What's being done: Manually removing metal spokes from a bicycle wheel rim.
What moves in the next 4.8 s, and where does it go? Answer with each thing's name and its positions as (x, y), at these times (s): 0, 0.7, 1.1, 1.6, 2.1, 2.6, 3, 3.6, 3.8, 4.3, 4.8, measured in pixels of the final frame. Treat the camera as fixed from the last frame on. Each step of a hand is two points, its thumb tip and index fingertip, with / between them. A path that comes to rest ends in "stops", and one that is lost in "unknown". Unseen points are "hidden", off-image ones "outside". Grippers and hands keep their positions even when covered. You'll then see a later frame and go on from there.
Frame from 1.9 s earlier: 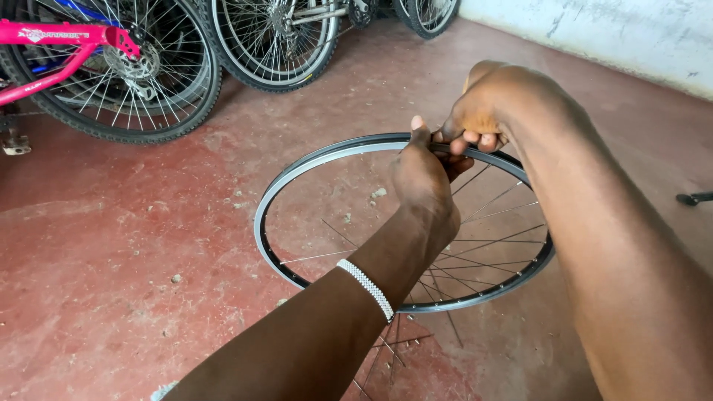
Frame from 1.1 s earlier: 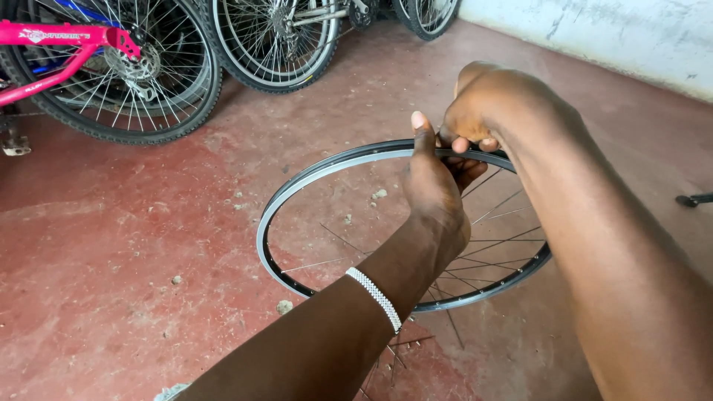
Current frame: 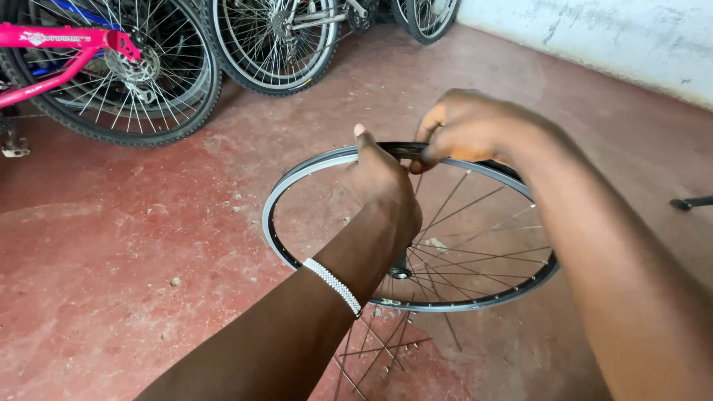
partly spoked bicycle wheel with black and silver rim: (411, 226) (410, 221) (409, 218) (395, 214) (388, 193) (401, 214) (407, 210) (410, 211) (407, 208) (403, 212) (408, 209)
left hand: (356, 133)/(379, 155) (374, 177)/(334, 165) (424, 154)/(415, 149) (388, 145)/(400, 143) (376, 125)/(377, 123) (372, 143)/(376, 143) (385, 146)/(392, 149) (389, 141)/(392, 137) (384, 140)/(395, 144) (379, 140)/(376, 139) (383, 142)/(390, 145)
right hand: (425, 160)/(421, 154) (413, 148)/(412, 133) (406, 131)/(407, 117) (446, 160)/(462, 153) (434, 149)/(453, 137) (432, 149)/(441, 140) (451, 150)/(457, 135) (444, 148)/(453, 135) (443, 148)/(453, 132) (431, 150)/(441, 136) (440, 147)/(451, 131)

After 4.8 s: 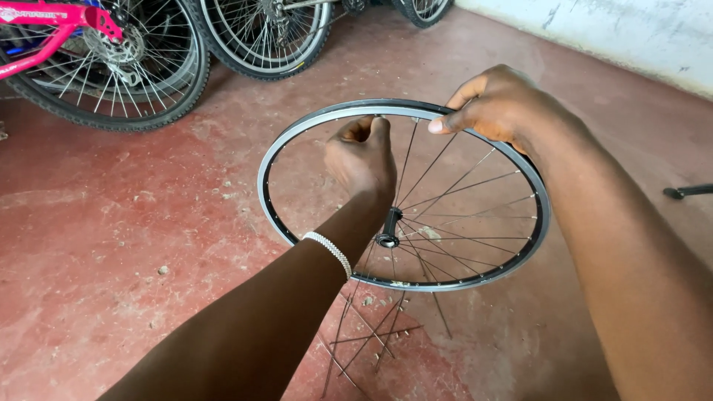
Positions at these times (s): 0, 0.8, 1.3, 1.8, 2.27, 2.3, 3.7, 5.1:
partly spoked bicycle wheel with black and silver rim: (404, 196) (400, 197) (393, 197) (399, 194) (397, 196) (398, 196) (387, 189) (392, 192)
left hand: (380, 127)/(386, 130) (375, 132)/(383, 133) (375, 131)/(380, 131) (376, 127)/(387, 134) (377, 128)/(375, 129) (376, 128)/(379, 130) (373, 114)/(368, 117) (394, 114)/(391, 119)
right hand: (437, 133)/(448, 117) (436, 135)/(445, 121) (430, 137)/(439, 119) (435, 134)/(448, 116) (435, 135)/(445, 115) (435, 135)/(446, 115) (428, 123)/(442, 108) (450, 123)/(458, 107)

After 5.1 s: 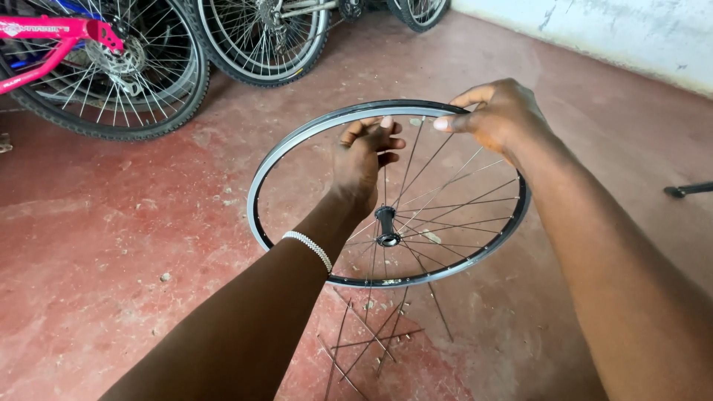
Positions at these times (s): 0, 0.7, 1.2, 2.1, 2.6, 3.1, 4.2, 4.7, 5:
partly spoked bicycle wheel with black and silver rim: (389, 194) (385, 192) (387, 192) (411, 196) (411, 195) (413, 194) (419, 197) (421, 197) (411, 194)
left hand: (389, 117)/(387, 122) (376, 108)/(392, 126) (384, 118)/(380, 118) (432, 110)/(447, 119) (430, 108)/(447, 120) (451, 139)/(459, 134) (445, 138)/(427, 135) (448, 135)/(436, 130) (430, 128)/(442, 137)
right hand: (445, 125)/(453, 109) (443, 126)/(452, 113) (444, 124)/(452, 107) (456, 118)/(487, 112) (464, 110)/(484, 105) (455, 119)/(480, 113) (458, 119)/(481, 110) (461, 109)/(486, 109) (472, 88)/(463, 96)

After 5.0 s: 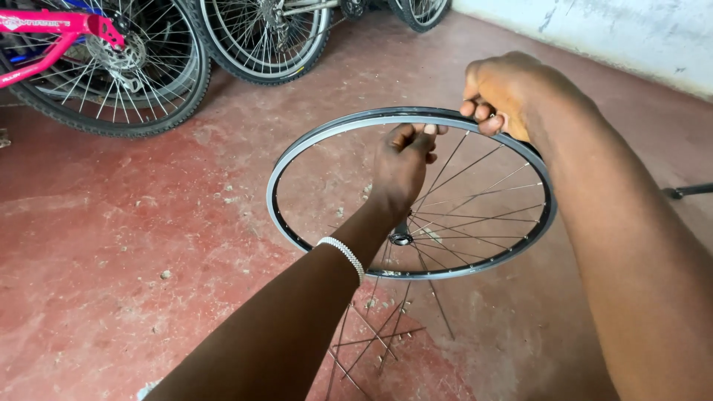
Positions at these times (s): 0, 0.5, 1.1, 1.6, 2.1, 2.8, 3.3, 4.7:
partly spoked bicycle wheel with black and silver rim: (411, 194) (398, 189) (376, 196) (374, 193) (363, 189) (396, 184) (386, 183) (386, 188)
left hand: (430, 128)/(443, 138) (384, 139)/(378, 149) (431, 138)/(437, 134) (401, 122)/(403, 124) (365, 119)/(365, 118) (345, 134)/(340, 139) (336, 128)/(353, 134) (338, 123)/(339, 122)
right hand: (473, 88)/(464, 96) (470, 97)/(439, 102) (437, 101)/(413, 114) (490, 95)/(477, 97) (470, 144)/(470, 136) (448, 134)/(448, 113) (454, 130)/(454, 113) (443, 136)/(439, 122)

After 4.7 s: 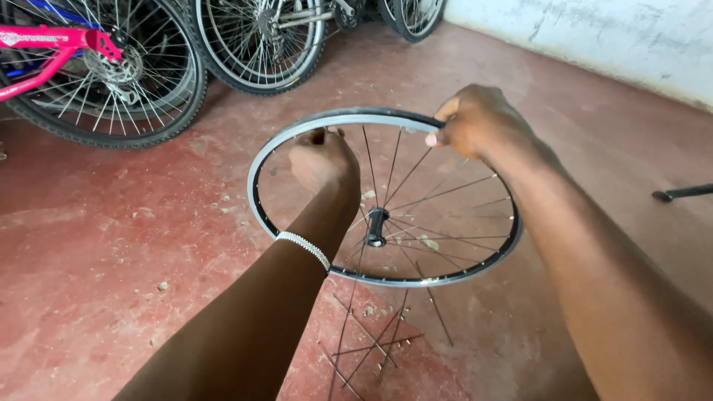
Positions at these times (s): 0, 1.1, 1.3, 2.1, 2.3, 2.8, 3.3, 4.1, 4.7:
partly spoked bicycle wheel with black and silver rim: (384, 197) (399, 204) (394, 198) (375, 194) (379, 194) stops
left hand: (337, 134)/(338, 133) (342, 138)/(346, 138) (344, 138)/(345, 138) (340, 129)/(346, 128) (352, 131)/(358, 133) (358, 130)/(355, 133) (359, 135)/(358, 136) (362, 136)/(366, 138) (357, 129)/(364, 130)
right hand: (440, 145)/(435, 131) (452, 148)/(450, 138) (452, 145)/(450, 131) (441, 143)/(447, 126) (445, 143)/(457, 128) (445, 140)/(458, 127) stops

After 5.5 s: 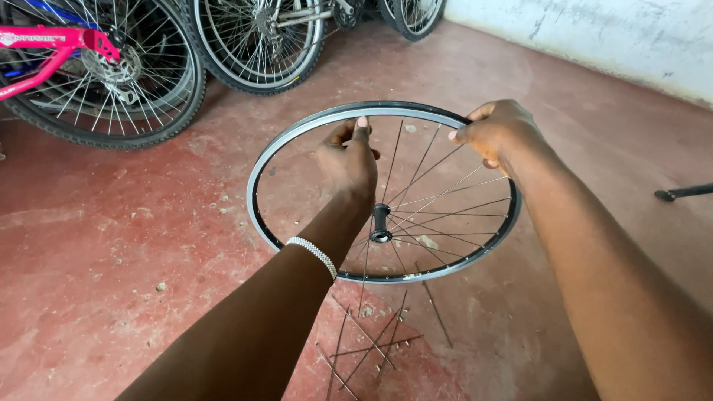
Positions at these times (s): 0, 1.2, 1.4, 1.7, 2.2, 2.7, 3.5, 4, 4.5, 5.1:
partly spoked bicycle wheel with black and silver rim: (383, 192) (384, 194) (388, 196) (393, 201) (401, 201) (396, 202) (400, 204) (378, 200) (377, 203) (386, 195)
left hand: (362, 127)/(370, 128) (360, 101)/(335, 129) (357, 105)/(360, 117) (375, 106)/(380, 117) (387, 106)/(396, 118) (402, 118)/(420, 123) (409, 122)/(429, 127) (383, 102)/(391, 114) (413, 137)/(412, 136) (366, 129)/(360, 131)
right hand: (456, 142)/(470, 128) (451, 139)/(459, 126) (430, 136)/(432, 123) (410, 121)/(398, 108) (408, 119)/(394, 110) (439, 122)/(445, 117) (432, 115)/(449, 122) (450, 99)/(441, 105) (440, 107)/(440, 114) (433, 111)/(434, 122)

